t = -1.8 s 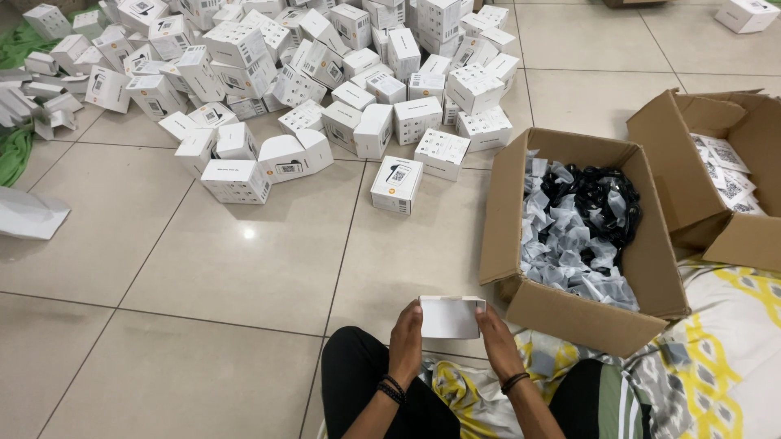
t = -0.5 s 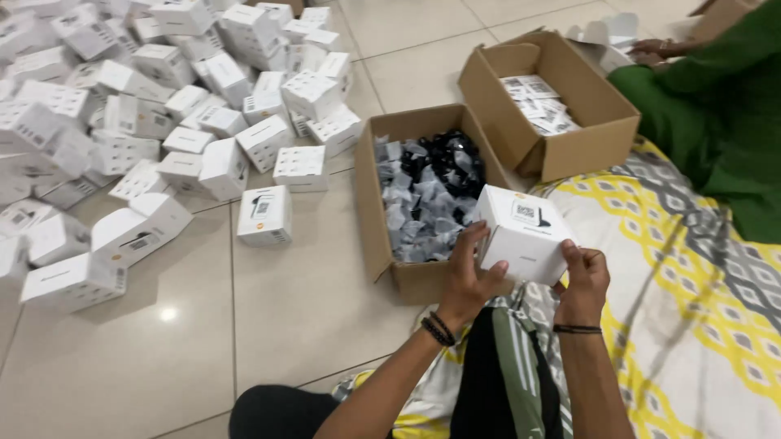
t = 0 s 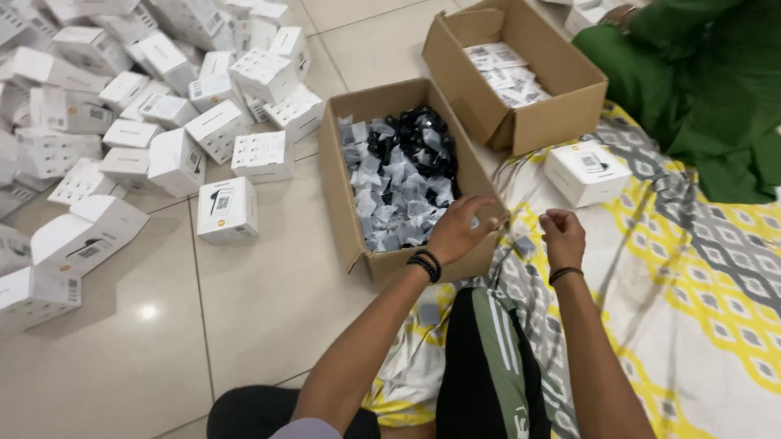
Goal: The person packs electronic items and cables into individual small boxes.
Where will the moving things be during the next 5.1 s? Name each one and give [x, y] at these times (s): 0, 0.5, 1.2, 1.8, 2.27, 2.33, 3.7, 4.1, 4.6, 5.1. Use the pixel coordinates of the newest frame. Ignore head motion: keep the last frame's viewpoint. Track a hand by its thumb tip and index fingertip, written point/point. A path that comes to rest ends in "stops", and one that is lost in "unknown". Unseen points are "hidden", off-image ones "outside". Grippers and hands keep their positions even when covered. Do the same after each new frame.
white product box with QR print: [227, 209] [227, 209] [233, 221] [312, 314] [309, 319] [308, 315] [312, 288] [318, 304] [322, 317] [330, 315]
left hand: [495, 221]/[490, 201] [292, 254]/[292, 245] [269, 246]/[237, 223] [281, 355]/[275, 328] [299, 336]/[293, 326] [299, 337]/[289, 324] [300, 327]/[294, 316] [317, 343]/[312, 331] [255, 301]/[248, 282] [329, 321]/[322, 312]
right hand: [543, 216]/[548, 214] [298, 260]/[299, 254] [283, 250]/[281, 232] [335, 336]/[354, 299] [334, 333]/[340, 300] [336, 340]/[340, 304] [367, 328]/[366, 321] [345, 354]/[341, 333] [345, 349]/[346, 343] [350, 354]/[341, 353]

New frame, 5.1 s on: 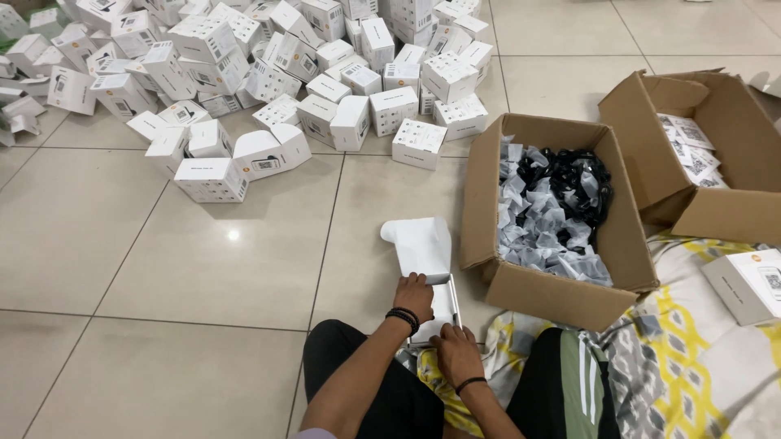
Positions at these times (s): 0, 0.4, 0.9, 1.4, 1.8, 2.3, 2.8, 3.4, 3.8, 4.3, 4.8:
white product box with QR print: [432, 305] [432, 304] [433, 307] [422, 293] [422, 293] [422, 293] [422, 293] [422, 293] [422, 293] [422, 293] [414, 308]
white cardboard insert: [437, 305] [437, 303] [369, 274] [336, 296] [343, 295] stops
coiled black cable: hidden hidden hidden hidden hidden hidden [529, 250] [526, 235] [528, 243] [437, 297] [419, 313]
adapter in translucent wrapper: hidden hidden hidden hidden hidden hidden hidden [581, 177] [602, 187] [520, 295] [471, 325]
left hand: [427, 310]/[424, 298] [425, 313]/[420, 298] [363, 289]/[348, 273] [394, 278]/[390, 261] [523, 244]/[523, 231] [522, 244]/[513, 239] [523, 248]/[530, 215] [517, 241]/[519, 229] [518, 248]/[522, 238] [429, 306]/[428, 300] [399, 315]/[395, 288]
right hand: [441, 347]/[432, 343] [440, 349]/[432, 342] [428, 351]/[434, 339] [521, 264]/[526, 258] [567, 209]/[578, 200] [572, 213]/[575, 208] [540, 245]/[540, 242] [571, 198]/[570, 186] [591, 187]/[603, 182] [518, 298]/[540, 267] [478, 323]/[487, 304]

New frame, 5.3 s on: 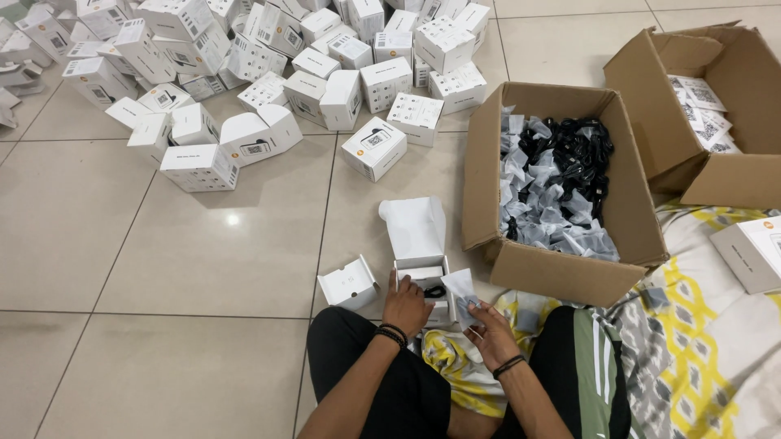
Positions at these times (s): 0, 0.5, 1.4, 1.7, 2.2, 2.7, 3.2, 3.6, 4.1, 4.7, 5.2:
white cardboard insert: [348, 283] [348, 283] [348, 283] [348, 283] [348, 283] [348, 283] [348, 283] [354, 281] [415, 278] [420, 284] [415, 288]
adapter in translucent wrapper: [463, 300] [442, 295] [425, 309] [424, 296] [422, 290] [421, 286] [417, 289] [425, 290] hidden hidden hidden
left hand: [432, 307]/[419, 295] [419, 298]/[419, 285] [410, 298]/[405, 291] [411, 314]/[407, 279] [410, 317]/[404, 282] [412, 319]/[400, 281] [412, 313]/[399, 281] [339, 297]/[331, 296] [388, 295]/[388, 278] [401, 303]/[396, 289] [389, 297]/[388, 293]
right hand: [474, 308]/[475, 304] [452, 306]/[450, 298] [430, 309]/[427, 304] [424, 292]/[424, 296] [422, 284]/[426, 286] [426, 290]/[430, 276] [423, 294]/[422, 279] [374, 282]/[377, 271] [445, 285]/[445, 266] [448, 295]/[448, 278] [437, 306]/[442, 285]

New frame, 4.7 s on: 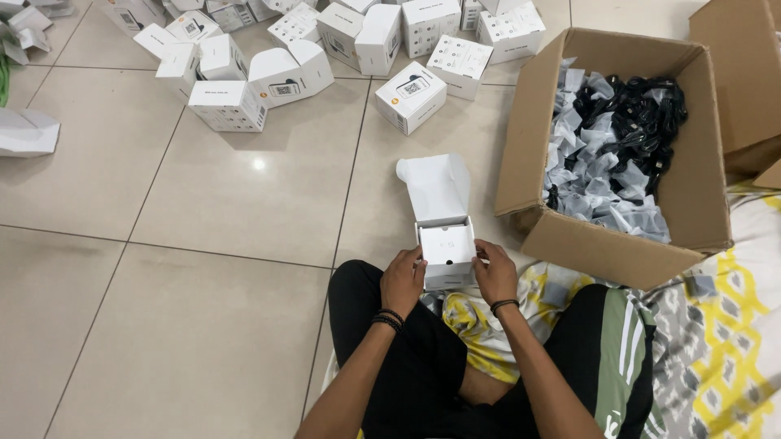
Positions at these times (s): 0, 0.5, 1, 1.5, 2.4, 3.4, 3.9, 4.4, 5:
white product box with QR print: [445, 254] [441, 252] [444, 253] [443, 249] [447, 254] [448, 255] [445, 247] [453, 236] [453, 242]
left hand: [426, 262]/[422, 248] [413, 254]/[412, 251] [423, 261]/[429, 240] [408, 182]/[416, 189] [410, 223]/[419, 220] [424, 230]/[426, 219] [431, 257]/[414, 247] [424, 243]/[416, 226] [421, 239]/[420, 222]
right hand: [475, 259]/[477, 241] [463, 268]/[470, 248] [468, 282]/[475, 244] [491, 185]/[475, 192] [492, 229]/[481, 220] [476, 239]/[476, 226] [471, 271]/[481, 253] [483, 257]/[484, 236] [482, 248]/[491, 247]

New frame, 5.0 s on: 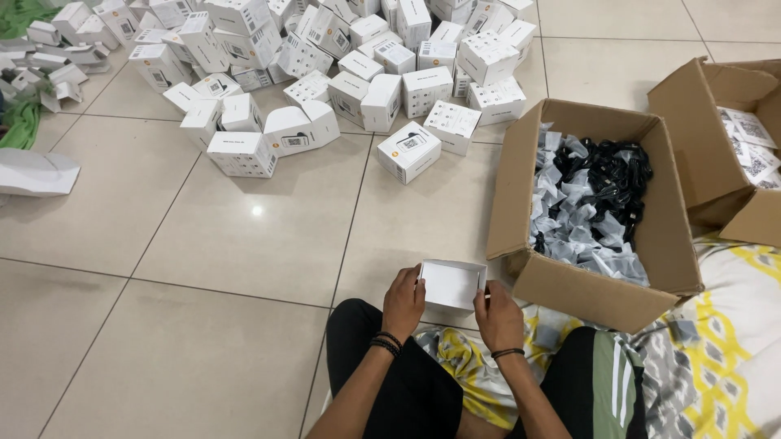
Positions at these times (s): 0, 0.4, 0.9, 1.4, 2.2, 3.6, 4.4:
white product box with QR print: [450, 285] [450, 280] [449, 284] [450, 283] [452, 285] outside outside
left hand: [421, 281]/[420, 265] [421, 275]/[419, 245] [423, 274]/[421, 249] [426, 270]/[421, 249] [434, 288]/[426, 273] [622, 295]/[626, 268] [425, 183]/[412, 149]
right hand: [479, 291]/[487, 290] [479, 291]/[491, 263] [481, 288]/[492, 256] [483, 283]/[487, 254] [464, 298]/[476, 278] [690, 280]/[687, 272] [434, 213]/[435, 208]

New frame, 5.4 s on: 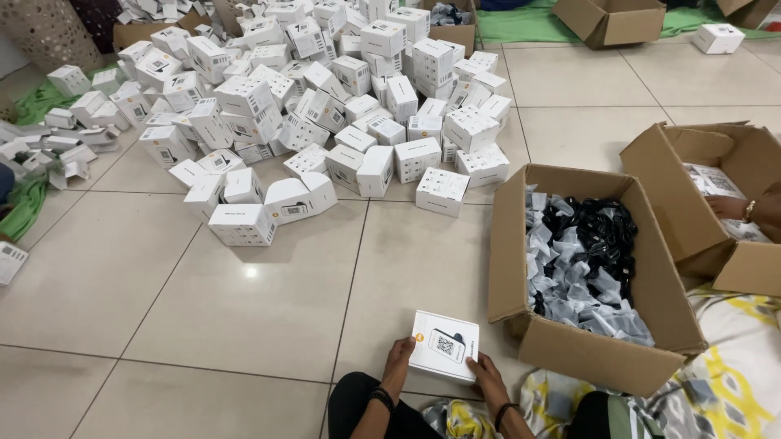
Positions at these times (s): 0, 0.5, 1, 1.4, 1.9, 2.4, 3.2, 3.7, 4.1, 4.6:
white product box with QR print: [444, 346] [443, 347] [468, 340] [451, 333] [459, 344] [462, 356] [466, 359] [461, 363] stops
white cardboard insert: hidden hidden hidden hidden hidden [458, 352] [468, 359] [468, 361] [418, 299] [360, 337]
left hand: [413, 339]/[414, 340] [421, 345]/[413, 333] [462, 417]/[461, 368] [436, 374]/[440, 362] [444, 387]/[450, 374] [436, 302]/[442, 291] [456, 374]/[457, 337] [456, 385]/[454, 347] [420, 324]/[392, 297] [441, 346]/[431, 319]
right hand: [469, 356]/[469, 354] [475, 367]/[486, 357] [494, 368]/[501, 361] [458, 393]/[460, 368] [453, 399]/[456, 374] [453, 402]/[456, 386] [453, 413]/[451, 396] [448, 412]/[450, 402] [451, 419]/[452, 412] [550, 308]/[553, 306]

